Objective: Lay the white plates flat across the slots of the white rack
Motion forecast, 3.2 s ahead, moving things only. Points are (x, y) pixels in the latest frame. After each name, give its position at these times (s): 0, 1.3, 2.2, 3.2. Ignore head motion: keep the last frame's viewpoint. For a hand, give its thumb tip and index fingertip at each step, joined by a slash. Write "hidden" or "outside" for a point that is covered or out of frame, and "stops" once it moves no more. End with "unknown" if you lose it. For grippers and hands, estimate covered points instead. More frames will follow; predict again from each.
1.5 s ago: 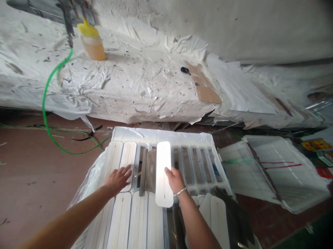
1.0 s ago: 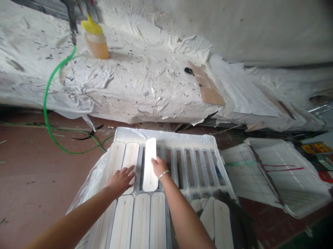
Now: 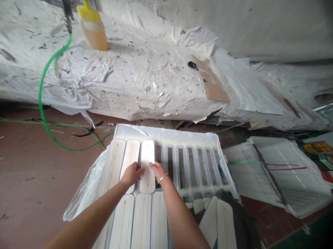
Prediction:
left hand: (144, 168)/(140, 169) (142, 171)/(138, 177) (140, 173)/(139, 167) (140, 179)/(144, 164)
right hand: (149, 162)/(150, 167) (150, 168)/(151, 171) (148, 168)/(150, 169) (149, 171)/(151, 171)

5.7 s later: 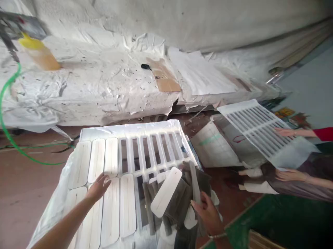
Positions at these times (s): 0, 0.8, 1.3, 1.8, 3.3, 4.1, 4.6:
left hand: (110, 180)/(108, 177) (111, 170)/(112, 166) (121, 156)/(119, 160) (120, 155)/(120, 159) unknown

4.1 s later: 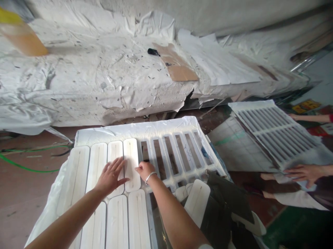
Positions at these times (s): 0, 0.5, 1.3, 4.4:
white oblong plate with gray pouch: (132, 164) (131, 167) (132, 162) (125, 156)
left hand: (128, 177)/(125, 160) (125, 174)/(121, 159) (127, 172)/(124, 158) (218, 145)/(202, 142)
right hand: (135, 168)/(138, 170) (134, 169)/(138, 172) (133, 164)/(138, 166) (245, 175)/(252, 153)

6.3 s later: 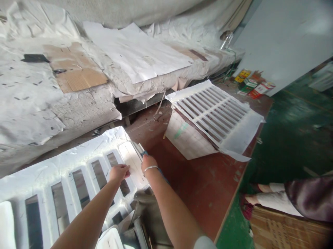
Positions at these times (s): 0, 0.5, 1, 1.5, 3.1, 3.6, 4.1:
left hand: (130, 166)/(128, 168) (130, 165)/(128, 166) (130, 166)/(128, 169) (138, 179)/(131, 161) unknown
right hand: (143, 163)/(143, 160) (145, 166)/(146, 166) (147, 163)/(147, 162) (152, 193)/(151, 183) unknown

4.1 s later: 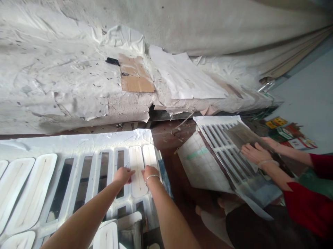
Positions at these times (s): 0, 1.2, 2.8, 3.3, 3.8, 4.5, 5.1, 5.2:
white oblong plate with gray pouch: hidden hidden (119, 184) (120, 171) stops
left hand: (135, 171)/(131, 177) (134, 171)/(129, 173) (111, 193)/(116, 191) (115, 174)/(120, 178) (117, 173)/(114, 179) stops

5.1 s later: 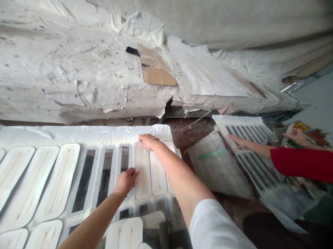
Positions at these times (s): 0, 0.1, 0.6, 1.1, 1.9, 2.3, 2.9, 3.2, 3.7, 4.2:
white oblong plate with gray pouch: (143, 170) (142, 170) (142, 169) (140, 172) (122, 158) stops
white oblong plate with gray pouch: (145, 247) (145, 247) (145, 247) (145, 247) outside outside (155, 189) (140, 169) (140, 167) (133, 168)
right hand: (142, 145)/(139, 143) (142, 144)/(139, 142) (150, 153)/(147, 147) (146, 165)/(146, 156) outside outside (145, 183)/(152, 189) (134, 163)/(139, 168) (136, 164)/(140, 170) (134, 165)/(138, 171)

